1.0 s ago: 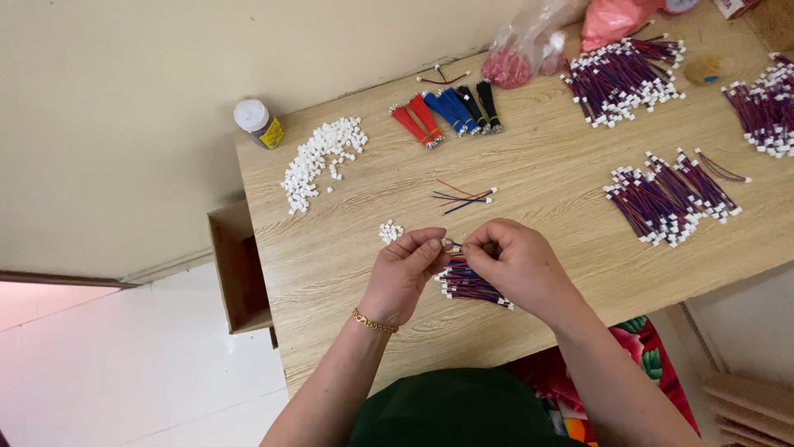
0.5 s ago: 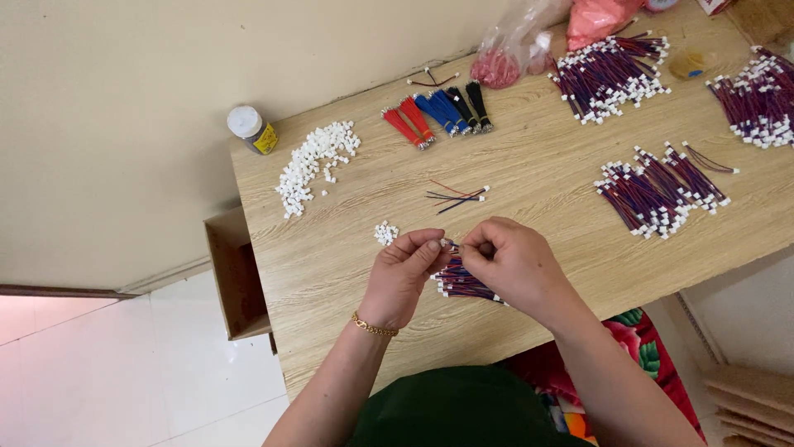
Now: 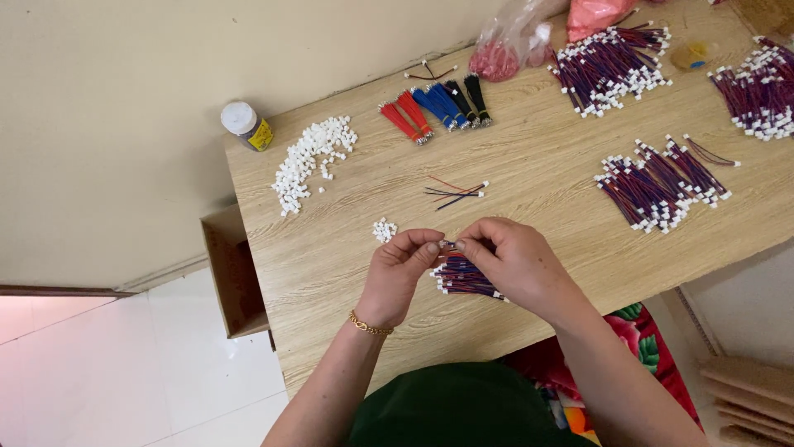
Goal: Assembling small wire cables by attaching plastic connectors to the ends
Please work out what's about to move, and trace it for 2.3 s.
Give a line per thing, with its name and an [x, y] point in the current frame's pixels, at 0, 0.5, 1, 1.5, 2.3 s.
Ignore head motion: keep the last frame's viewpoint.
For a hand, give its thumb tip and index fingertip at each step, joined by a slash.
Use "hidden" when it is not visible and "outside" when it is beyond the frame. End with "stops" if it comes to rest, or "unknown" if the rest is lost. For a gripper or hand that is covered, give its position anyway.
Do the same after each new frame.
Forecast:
right hand: [462, 244]/[461, 245] [458, 246]/[462, 248] [450, 239]/[444, 237] [454, 246]/[462, 249] [451, 255]/[455, 254]

